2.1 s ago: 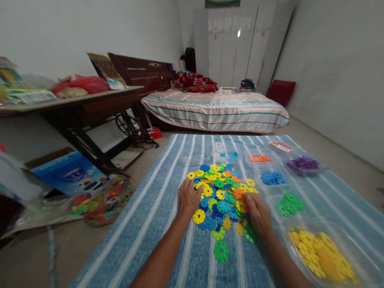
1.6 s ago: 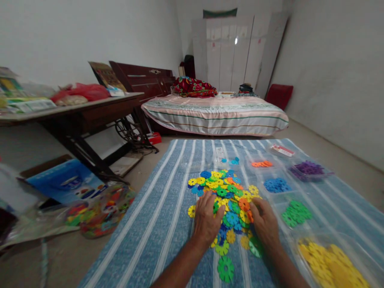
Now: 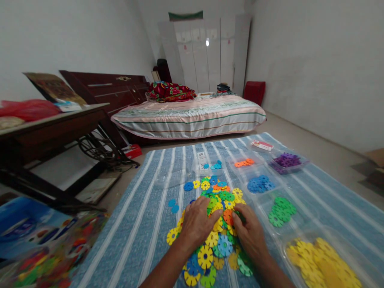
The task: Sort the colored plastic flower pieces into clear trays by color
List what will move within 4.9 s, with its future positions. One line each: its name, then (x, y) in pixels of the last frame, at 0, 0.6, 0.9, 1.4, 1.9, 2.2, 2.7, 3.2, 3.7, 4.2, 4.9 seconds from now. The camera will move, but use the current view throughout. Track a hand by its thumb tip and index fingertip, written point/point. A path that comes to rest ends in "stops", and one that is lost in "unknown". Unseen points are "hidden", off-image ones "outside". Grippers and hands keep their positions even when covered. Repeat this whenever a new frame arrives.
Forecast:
pile of mixed-color plastic flower pieces: (211, 226) (212, 223) (212, 224) (213, 225) (212, 233) (209, 234) (211, 232) (214, 234) (212, 235) (213, 235) (216, 242)
left hand: (218, 209)/(212, 201) (222, 192)/(216, 190) (226, 186)/(220, 182) (227, 186)/(220, 181) (225, 199)/(221, 191) (227, 221)/(222, 205) (186, 228)/(180, 219) (200, 242)/(195, 222) (175, 217)/(169, 211) (176, 216)/(170, 209) (178, 213)/(171, 210)
right hand: (234, 214)/(232, 212) (234, 214)/(231, 212) (234, 214)/(231, 211) (235, 214)/(232, 212) (235, 214)/(233, 215) (235, 215)/(233, 216) (236, 217)/(234, 219) (236, 215)/(234, 219) (235, 215)/(232, 218) (214, 276)/(214, 251) outside

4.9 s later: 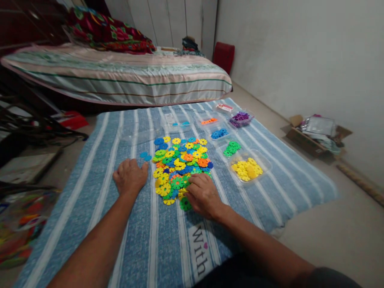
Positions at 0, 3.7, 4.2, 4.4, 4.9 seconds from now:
left hand: (146, 164)/(137, 164) (144, 166)/(136, 165) (142, 164)/(135, 167) (138, 163)/(131, 164) (137, 162)/(128, 165)

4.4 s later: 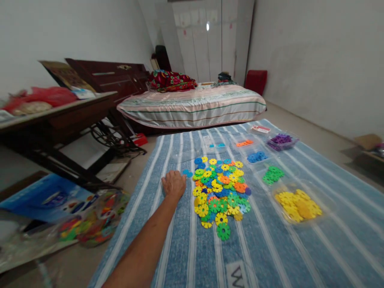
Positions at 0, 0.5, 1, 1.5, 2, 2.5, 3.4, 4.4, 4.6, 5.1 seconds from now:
translucent yellow flower piece: hidden hidden hidden (217, 190) (214, 192) (234, 199) (287, 216) hidden hidden hidden
yellow flower piece: hidden hidden hidden hidden hidden (214, 196) (215, 197) (274, 195) hidden hidden

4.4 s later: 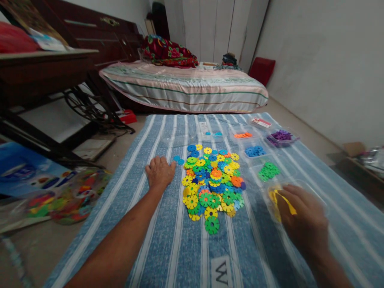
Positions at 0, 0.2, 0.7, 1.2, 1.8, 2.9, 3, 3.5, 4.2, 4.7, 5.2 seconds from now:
green flower piece: (229, 198) (229, 198) (228, 196) (241, 202) hidden hidden hidden hidden hidden hidden hidden
light green flower piece: hidden hidden hidden hidden (237, 194) (257, 172) hidden hidden hidden hidden hidden
dark green flower piece: hidden hidden hidden hidden hidden (240, 202) (240, 202) (240, 201) (241, 201) (244, 202) (263, 177)
right hand: (279, 196)/(279, 194) (249, 204)/(246, 201) (228, 200)/(227, 194) (233, 199)/(232, 203) (240, 199)/(234, 199) (260, 174)/(257, 176) (267, 168)/(265, 167) (240, 206)/(238, 203) (241, 206)/(239, 198) (244, 206)/(244, 205) (265, 179)/(263, 180)

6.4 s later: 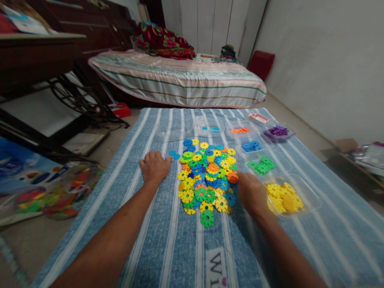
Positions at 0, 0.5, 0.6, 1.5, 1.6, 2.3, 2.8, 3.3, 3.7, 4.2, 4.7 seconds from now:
orange flower piece: (233, 177) (232, 177) (232, 176) (232, 173) (233, 153) hidden hidden hidden hidden hidden hidden
orange flower piece: (213, 168) (213, 168) (213, 168) (213, 168) (213, 168) (210, 168) (210, 166) (233, 122) hidden hidden hidden
right hand: (241, 178)/(237, 179) (238, 178)/(234, 180) (234, 181)/(231, 184) (235, 169)/(236, 176) (238, 153)/(239, 160) (209, 170)/(213, 171) (210, 167)/(211, 170) (236, 115)/(240, 119) (235, 167)/(235, 170) (237, 179)/(230, 177) (241, 173)/(232, 172)

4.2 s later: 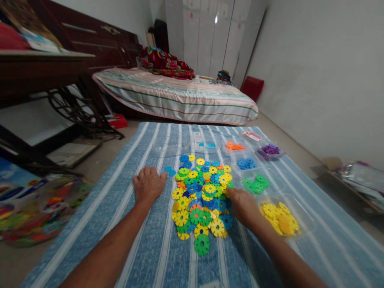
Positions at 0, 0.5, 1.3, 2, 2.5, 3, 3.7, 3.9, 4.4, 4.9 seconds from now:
orange flower piece: (196, 209) (196, 209) (196, 209) (196, 209) (196, 216) (203, 211) (231, 194) (256, 178) (244, 179) (237, 147)
green flower piece: (196, 216) (196, 216) (196, 216) (197, 217) (198, 222) (205, 216) (234, 196) (255, 185) hidden hidden
right hand: (235, 199)/(228, 197) (239, 192)/(229, 191) (222, 202)/(221, 206) (200, 214)/(200, 212) (200, 215)/(199, 221) (208, 213)/(206, 217) (231, 195)/(230, 197) (254, 177)/(256, 182) (244, 180)/(244, 185) (238, 147)/(237, 150)

